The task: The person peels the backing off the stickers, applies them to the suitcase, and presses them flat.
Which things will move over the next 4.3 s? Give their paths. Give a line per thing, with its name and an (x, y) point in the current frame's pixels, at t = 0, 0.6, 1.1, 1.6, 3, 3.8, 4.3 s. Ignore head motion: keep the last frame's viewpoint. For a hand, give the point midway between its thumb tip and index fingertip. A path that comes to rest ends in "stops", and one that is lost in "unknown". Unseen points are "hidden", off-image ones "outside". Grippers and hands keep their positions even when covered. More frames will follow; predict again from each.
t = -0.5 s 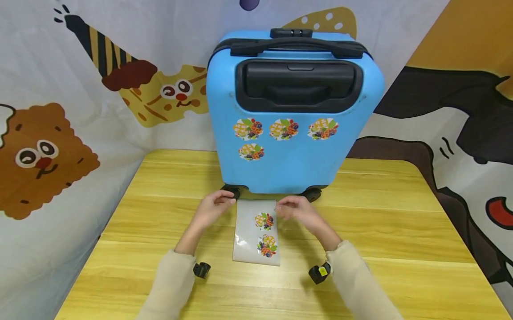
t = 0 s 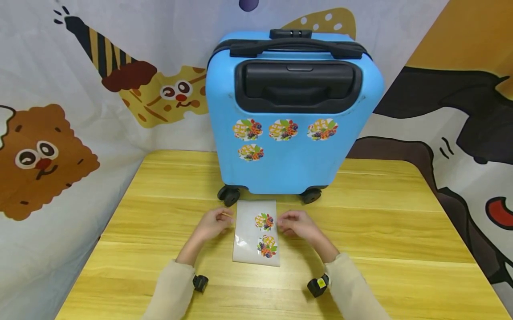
round fruit-print sticker: (268, 246) (269, 248) (265, 249) (267, 241) (269, 236) (274, 233) (277, 220)
left hand: (234, 219) (239, 231) (236, 228) (236, 225) (240, 224) (235, 230) (245, 215)
right hand: (280, 222) (281, 229) (276, 232) (275, 232) (277, 232) (282, 230) (283, 218)

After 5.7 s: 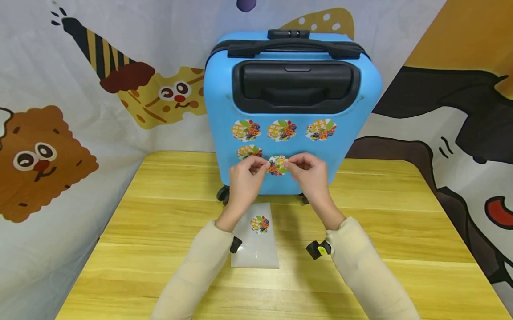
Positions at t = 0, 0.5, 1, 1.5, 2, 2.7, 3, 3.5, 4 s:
round fruit-print sticker: (278, 165) (279, 157) stops
left hand: (270, 164) (271, 155) stops
right hand: (288, 162) (288, 153) (288, 151) (293, 152) (288, 146) (284, 150) (282, 153) (285, 148) unknown

